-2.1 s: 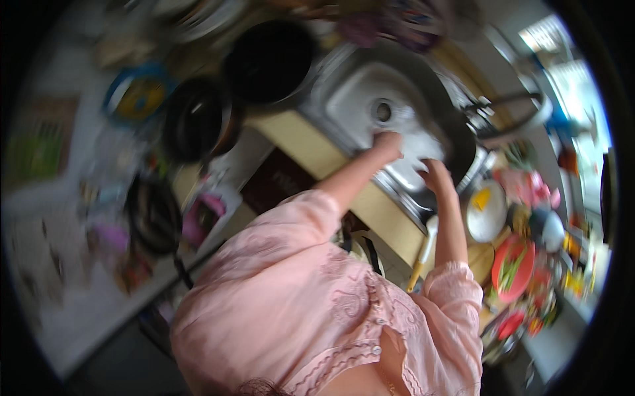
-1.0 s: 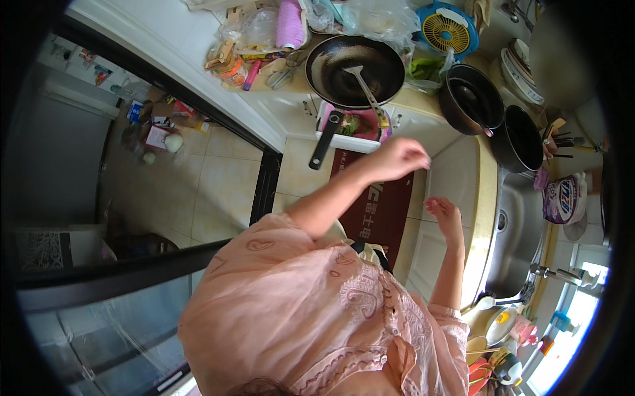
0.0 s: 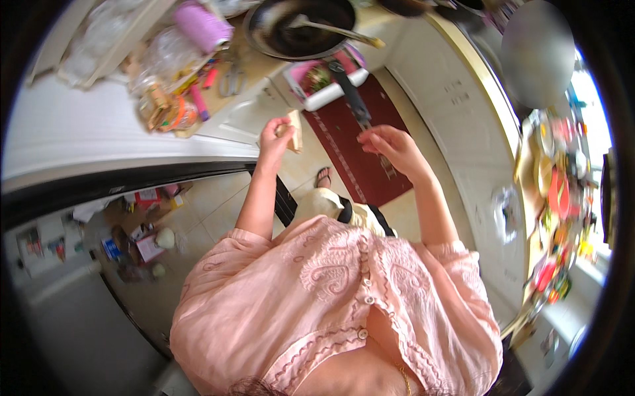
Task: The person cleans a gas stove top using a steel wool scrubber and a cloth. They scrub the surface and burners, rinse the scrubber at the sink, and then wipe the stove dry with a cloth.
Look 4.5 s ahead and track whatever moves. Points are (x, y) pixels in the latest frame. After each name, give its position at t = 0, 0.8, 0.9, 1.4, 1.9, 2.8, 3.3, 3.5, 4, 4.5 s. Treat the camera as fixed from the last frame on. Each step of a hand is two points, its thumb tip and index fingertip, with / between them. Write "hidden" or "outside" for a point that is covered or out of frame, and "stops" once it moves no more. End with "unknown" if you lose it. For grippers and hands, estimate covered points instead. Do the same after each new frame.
beige paper towel: (295, 131) (499, 289) (499, 298) (496, 327) (479, 359) (475, 378) (456, 376) (457, 373) (471, 365) (474, 364)
left hand: (294, 126)/(289, 121) (501, 263)/(503, 258) (502, 276)/(503, 274) (496, 322)/(494, 321) (478, 357)/(479, 354) (484, 358)/(482, 358) (491, 345)/(489, 345) (489, 346)/(487, 346) stops
right hand: (375, 137)/(367, 135) (494, 289)/(491, 289) (494, 297)/(491, 297) (494, 323)/(493, 322) (478, 359)/(477, 359) (471, 379)/(471, 379) (455, 377)/(454, 377) (456, 374)/(455, 374) (468, 364)/(468, 365) (471, 363)/(472, 364)

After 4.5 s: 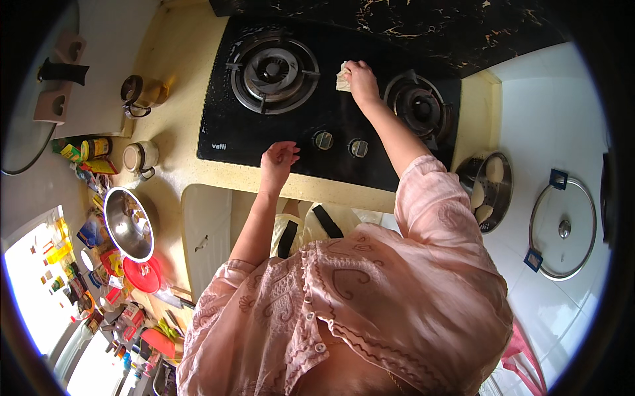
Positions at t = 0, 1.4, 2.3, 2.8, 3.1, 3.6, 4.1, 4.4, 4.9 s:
beige paper towel: (343, 78) (355, 84) (349, 83) (349, 85) (350, 56) (340, 59) (340, 68) (331, 84) (319, 104)
left hand: (291, 147)/(294, 144) (299, 146)/(300, 142) (300, 147)/(301, 144) (301, 149)/(301, 145) (297, 150)/(297, 145) (285, 151)/(285, 146) (277, 154)/(278, 149) (273, 154)/(274, 149) (250, 148)/(251, 144)
right hand: (347, 75)/(346, 69) (357, 90)/(355, 87) (352, 80)/(351, 79) (357, 91)/(350, 86) (352, 56)/(354, 57) (343, 64)/(344, 64) (342, 72)/(344, 71) (334, 87)/(334, 87) (324, 109)/(321, 109)

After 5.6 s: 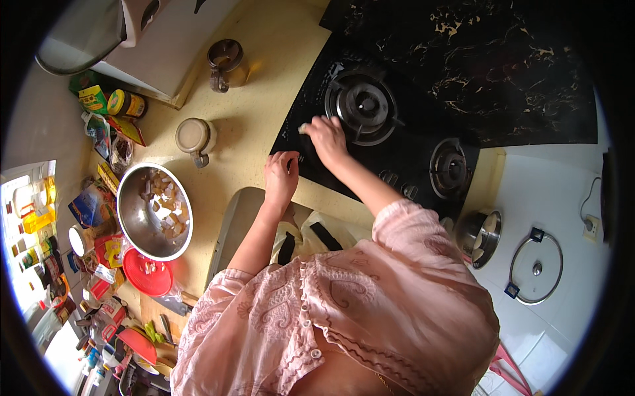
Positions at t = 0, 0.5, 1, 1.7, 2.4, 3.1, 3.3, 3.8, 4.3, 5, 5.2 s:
beige paper towel: (304, 129) (355, 62) (343, 92) (322, 143) (342, 190) (224, 320) (219, 344) (209, 351) hidden hidden hidden
gray-green cleaning cloth: (446, 226) (446, 226) (446, 226) (446, 226) (446, 226) (446, 226) (446, 226) (446, 226) (446, 226) (440, 231) (421, 227)
left hand: (294, 160)/(297, 156) (290, 154)/(292, 149) (288, 154)/(291, 148) (300, 173)/(302, 169) (304, 233)/(304, 229) (228, 332)/(225, 326) (224, 350)/(222, 347) (221, 351)/(220, 348) (245, 302)/(248, 300) (341, 242)/(341, 238) (392, 241)/(392, 232)
right hand: (311, 128)/(308, 129) (359, 56)/(357, 57) (322, 75)/(323, 78) (327, 150)/(326, 148) (348, 195)/(345, 188) (228, 326)/(223, 321) (221, 349)/(219, 346) (216, 349)/(216, 346) (285, 275)/(286, 276) (427, 218)/(429, 215) (431, 209)/(431, 204)

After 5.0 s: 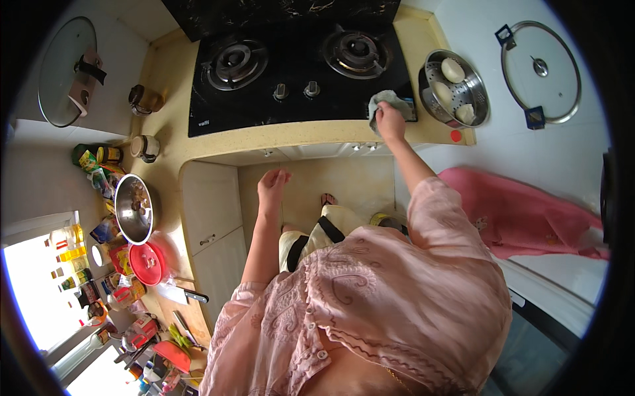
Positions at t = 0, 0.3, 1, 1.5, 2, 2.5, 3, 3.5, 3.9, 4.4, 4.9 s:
gray-green cleaning cloth: (387, 107) (327, 104) (254, 108) (221, 115) (211, 99) (204, 92) (202, 82) (221, 43) (209, 61) (236, 39) (242, 32)
left hand: (282, 172)/(285, 170) (305, 134)/(308, 129) (223, 106)/(221, 102) (216, 109)/(213, 112) (222, 110)/(216, 95) (213, 106)/(208, 92) (209, 95)/(204, 82) (214, 56)/(227, 41) (202, 77)/(214, 65) (226, 49)/(238, 45) (233, 34)/(240, 29)
right hand: (378, 110)/(380, 107) (347, 89)/(347, 86) (251, 95)/(254, 97) (249, 91)/(250, 87) (282, 125)/(274, 113) (284, 124)/(274, 112) (281, 126)/(273, 114) stops

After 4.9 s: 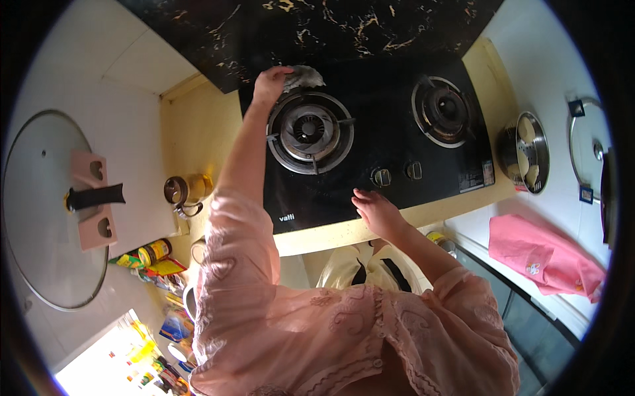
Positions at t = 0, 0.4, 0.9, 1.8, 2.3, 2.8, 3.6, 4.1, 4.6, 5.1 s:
gray-green cleaning cloth: (302, 78) (289, 81) (315, 78) (309, 77) (394, 72) (371, 88) (345, 86) (359, 145) (297, 168) (358, 188)
left hand: (286, 79)/(293, 71) (304, 187)/(289, 172) (310, 200)/(292, 185) unknown
right hand: (362, 207)/(356, 197) (291, 93)/(289, 86) (308, 76)/(306, 74) (308, 89)/(303, 86) (389, 82)/(392, 70) (369, 102)/(364, 90) (348, 98)/(336, 92) (356, 161)/(350, 149) (297, 191)/(290, 174) (370, 202)/(348, 194)

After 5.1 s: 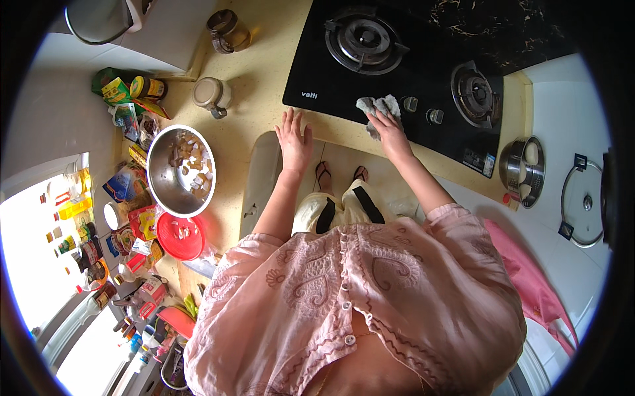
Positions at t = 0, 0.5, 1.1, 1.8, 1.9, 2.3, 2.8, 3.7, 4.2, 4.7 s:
gray-green cleaning cloth: (379, 111) (299, 98) (417, 130) (461, 136) (450, 124) (411, 65) (411, 91) (377, 89) (413, 126) (414, 109)
left hand: (308, 127)/(299, 114) (285, 141)/(276, 128) (355, 128)/(352, 110) (381, 129)/(369, 102) unknown
right hand: (383, 129)/(368, 112) (298, 119)/(287, 111) (417, 151)/(408, 132) (459, 152)/(454, 135) (452, 140)/(445, 125) (409, 77)/(400, 66) (416, 104)/(403, 97) (372, 110)/(370, 98) (408, 146)/(401, 128) (421, 100)/(412, 108)

